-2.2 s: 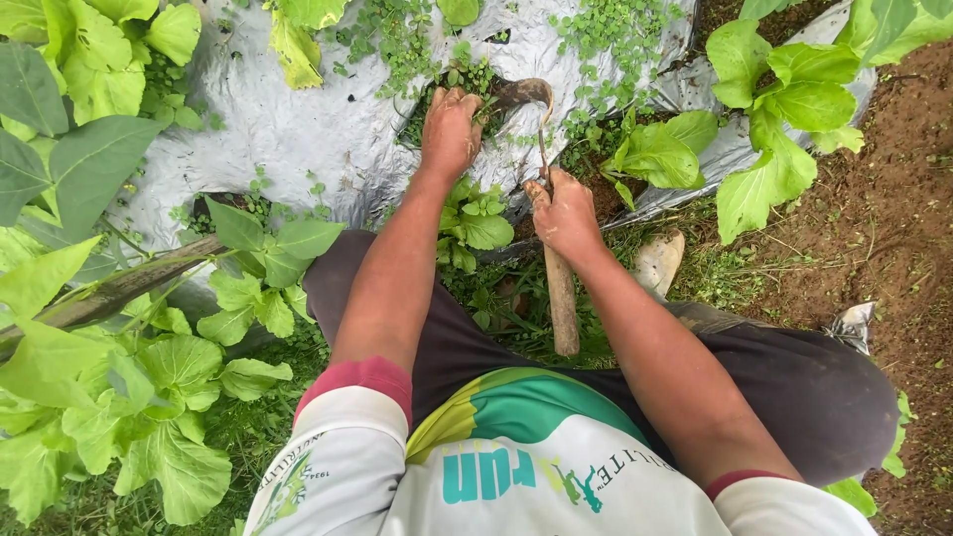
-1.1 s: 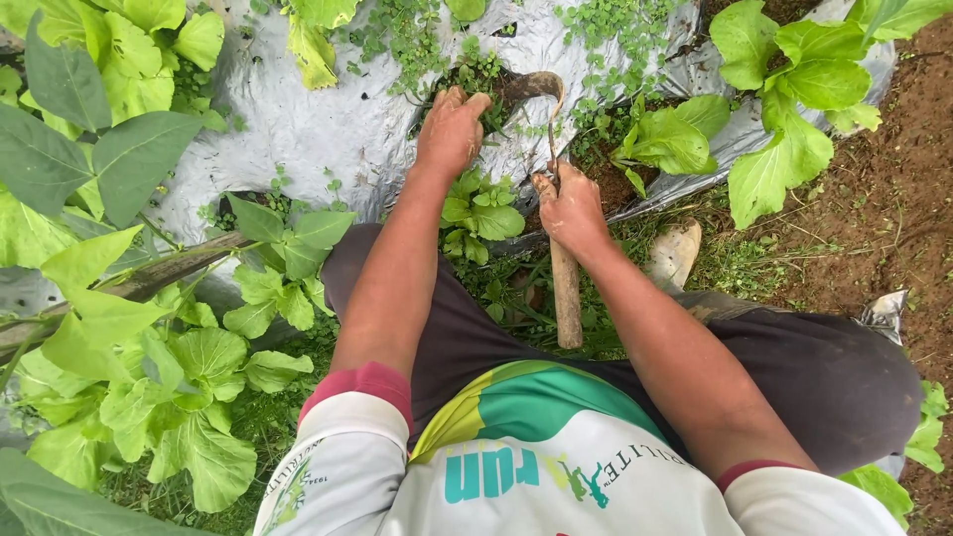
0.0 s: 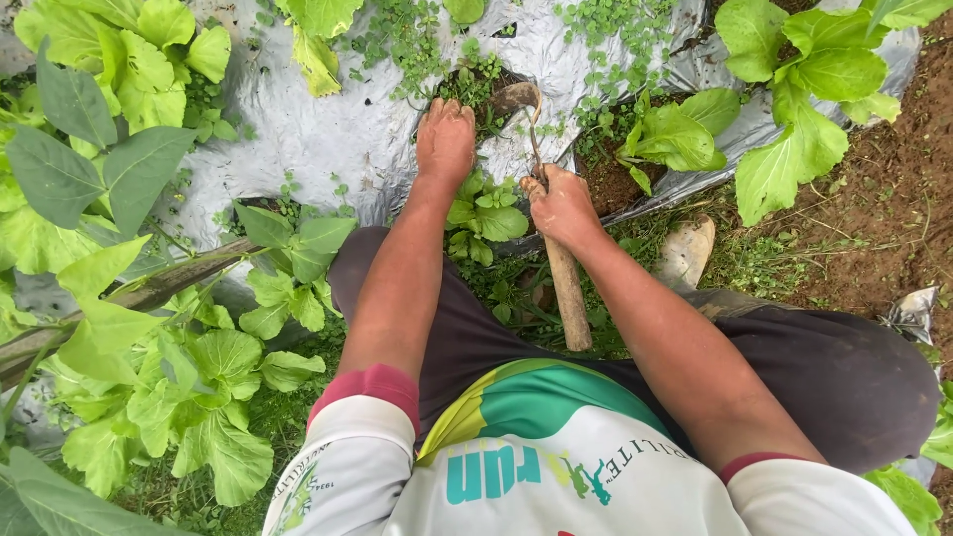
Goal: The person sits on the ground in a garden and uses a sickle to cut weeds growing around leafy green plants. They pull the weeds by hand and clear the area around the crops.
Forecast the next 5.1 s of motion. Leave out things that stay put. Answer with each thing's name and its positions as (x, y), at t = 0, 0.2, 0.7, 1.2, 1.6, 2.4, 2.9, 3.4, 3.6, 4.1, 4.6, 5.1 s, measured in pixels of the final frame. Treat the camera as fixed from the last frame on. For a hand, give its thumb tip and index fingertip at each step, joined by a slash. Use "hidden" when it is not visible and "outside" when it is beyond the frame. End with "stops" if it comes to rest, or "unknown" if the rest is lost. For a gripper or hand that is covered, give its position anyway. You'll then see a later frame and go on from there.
sickle with wooden handle: (541, 177) (540, 178) (550, 171) (540, 181) (548, 172) (550, 171) (538, 162) (539, 163) (547, 166) (550, 165) (547, 163) (566, 172)
bunch of green weeds: hidden hidden hidden hidden hidden hidden hidden (434, 99) (425, 96) (413, 104) (399, 113) (385, 122)
left hand: (454, 140)/(464, 109) (458, 138)/(468, 116) (443, 114)/(439, 106) (465, 147)/(457, 129) (451, 136)/(456, 136) (440, 135)/(433, 112) (446, 100)/(448, 135) (430, 121)/(434, 97) (426, 117)/(418, 102) (479, 122)/(457, 115) (456, 122)/(465, 101) (412, 118)/(409, 117)
right hand: (549, 204)/(542, 172) (533, 192)/(532, 182) (532, 179)/(537, 177) (527, 188)/(530, 188) (532, 181)/(534, 180) (537, 181)/(536, 175) (539, 190)/(530, 161) (533, 189)/(526, 157) (529, 178)/(530, 162) (534, 178)/(535, 162) (536, 182)/(534, 160) (549, 182)/(544, 173)

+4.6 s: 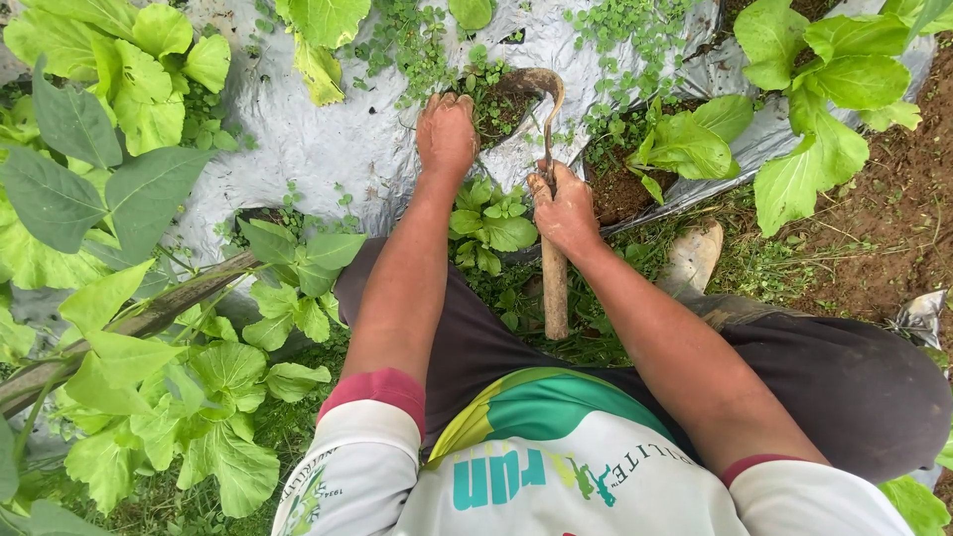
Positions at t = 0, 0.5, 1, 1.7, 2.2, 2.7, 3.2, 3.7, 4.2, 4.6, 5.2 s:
sickle with wooden handle: (548, 170) (568, 180) (575, 201) (536, 153) (530, 166) (529, 156) (509, 155) stops
bunch of green weeds: (398, 120) (383, 130) (386, 173) (420, 219) (426, 219) (428, 211) (412, 193) (422, 187) (495, 119) (525, 70) (498, 81)
left hand: (455, 127)/(463, 105) (411, 125)/(408, 124) (418, 171)/(411, 168) (445, 221)/(439, 215) (451, 223)/(447, 213) (449, 218)/(447, 207) (435, 198)/(428, 182) (392, 169)/(436, 170) (369, 153)/(374, 155) (385, 171)/(341, 122) (412, 179)/(340, 120)
right hand: (538, 189)/(536, 167) (551, 190)/(546, 181) (559, 219)/(555, 205) (528, 165)/(534, 163) (547, 152)/(537, 124) (551, 124)/(543, 123) (546, 126)/(549, 120) (427, 208)/(432, 173) (490, 136)/(496, 112) (520, 93)/(541, 57) (499, 86)/(495, 74)

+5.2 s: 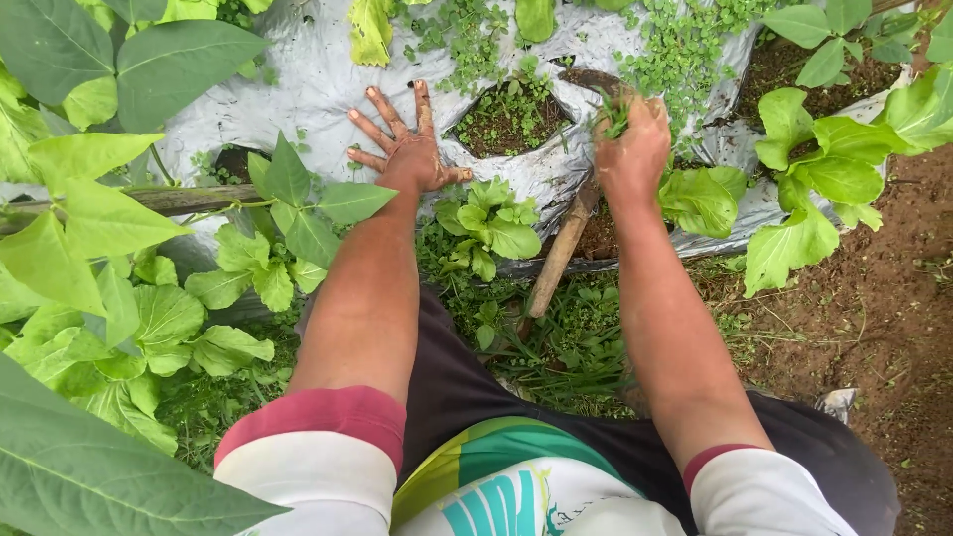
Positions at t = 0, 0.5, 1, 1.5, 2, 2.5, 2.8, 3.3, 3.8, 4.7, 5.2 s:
bunch of green weeds: (612, 113) (530, 98) (536, 116) (528, 116) (520, 111) (494, 110) (527, 117) (587, 129) (586, 101) (593, 119) (547, 114)
left hand: (470, 173)/(420, 86) (473, 178)/(420, 88) (467, 178)/(420, 87) (462, 179)/(414, 86) (459, 180)/(415, 89) (464, 177)/(414, 89) (462, 175)/(413, 87) (460, 172)/(409, 87) (456, 183)/(412, 100) (481, 159)/(474, 115) (477, 157)/(467, 123)
right hand: (609, 118)/(613, 106) (540, 129)/(554, 77) (546, 129)/(541, 106) (525, 125)/(529, 110) (521, 123)/(510, 107) (501, 96)/(512, 90) (525, 132)/(516, 111) (576, 147)/(599, 118) (586, 126)/(585, 92) (588, 140)/(611, 109) (555, 134)/(570, 132)

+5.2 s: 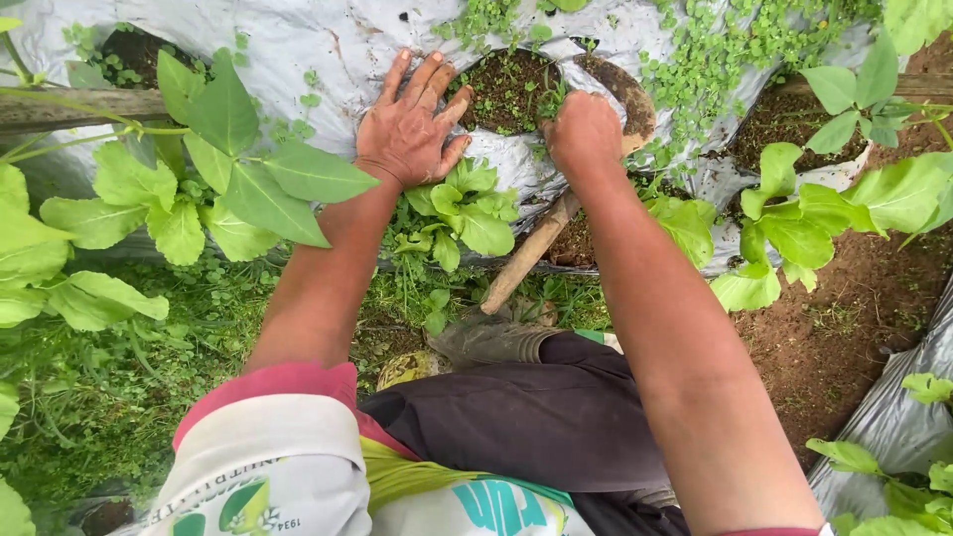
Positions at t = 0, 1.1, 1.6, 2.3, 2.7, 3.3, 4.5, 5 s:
bunch of green weeds: (552, 103) (503, 100) (485, 86) (483, 75) (462, 73) (461, 102) (492, 74) (537, 62)
left hand: (466, 132)/(463, 87) (455, 124)/(448, 91) (452, 123)/(441, 63) (448, 125)/(437, 54) (447, 132)/(435, 57) (450, 137)/(442, 58) stops
right hand: (555, 128)/(571, 131) (498, 122)/(499, 75) (487, 110)/(495, 70) (474, 100)/(492, 60) (461, 104)/(471, 106) (483, 125)/(457, 85) (483, 93)/(507, 48) (522, 82)/(541, 63)

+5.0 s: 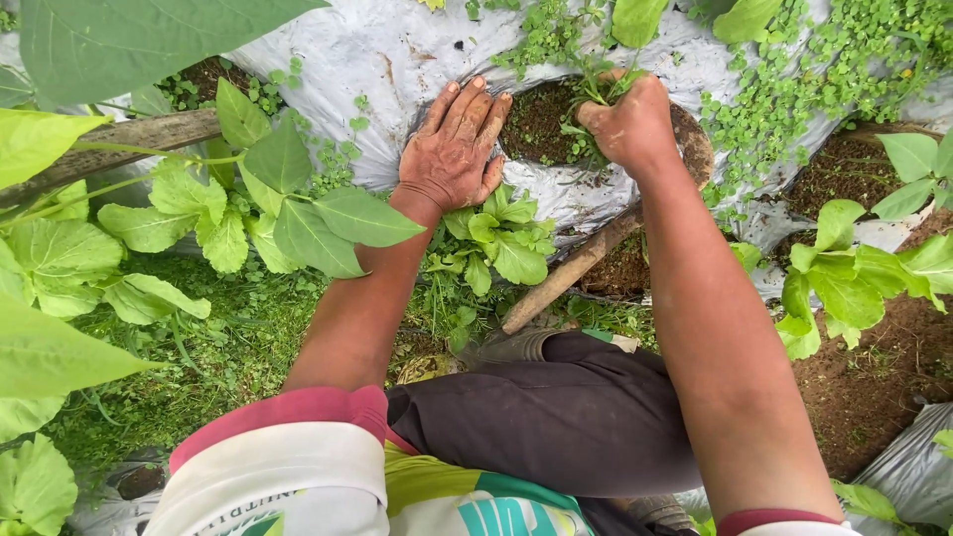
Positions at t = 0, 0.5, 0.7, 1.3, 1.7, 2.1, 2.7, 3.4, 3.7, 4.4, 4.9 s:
bunch of green weeds: (599, 92) (577, 95) (571, 82) (587, 107) (574, 118) (540, 142) (560, 153) (576, 138) (593, 134) (593, 133) (575, 136)
right hand: (580, 113)/(603, 93) (557, 113)/(596, 84) (559, 104)/(599, 75) (568, 131)/(593, 116) (580, 149)/(570, 113) (572, 142)/(533, 124) (593, 175)/(560, 134) (584, 161)/(580, 125) (583, 163)/(601, 121) (593, 160)/(594, 124) (585, 168)/(590, 147)

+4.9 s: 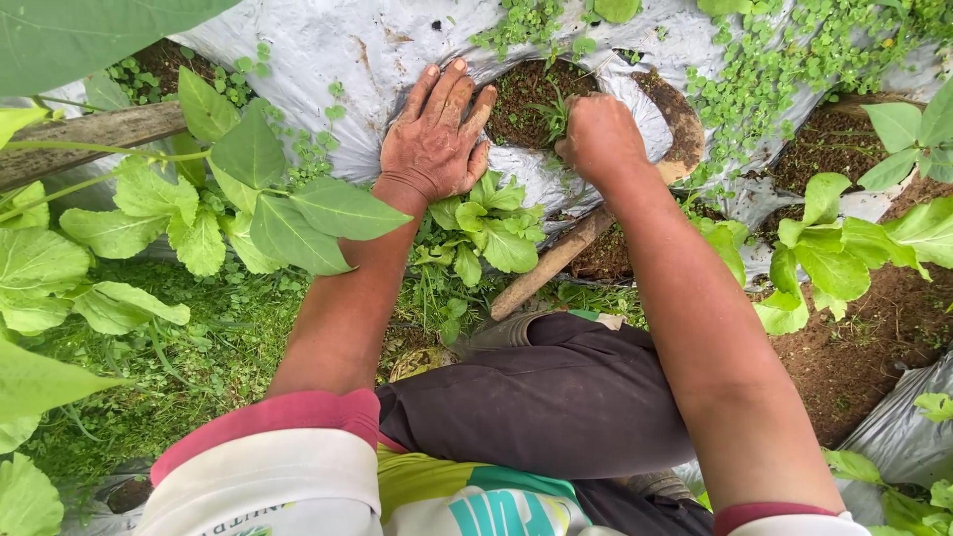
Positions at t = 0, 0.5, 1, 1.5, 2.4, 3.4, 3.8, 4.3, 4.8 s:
bunch of green weeds: (555, 118) (532, 117) (514, 119) (496, 121) hidden hidden hidden hidden hidden
left hand: (486, 138)/(486, 83) (487, 140)/(488, 83) (479, 128)/(498, 88) (477, 142)/(495, 101) (587, 225)/(616, 208) (764, 460)/(799, 450) (739, 428)/(766, 411) (728, 419)/(748, 396) (792, 377)/(800, 362)
right hand: (567, 149)/(571, 128) (537, 148)/(541, 105) (519, 166)/(527, 111) (525, 135)/(514, 115) (568, 361)/(567, 365) (531, 348)/(521, 343) (531, 355)/(523, 356) (608, 386)/(617, 357) (775, 466)/(784, 480)

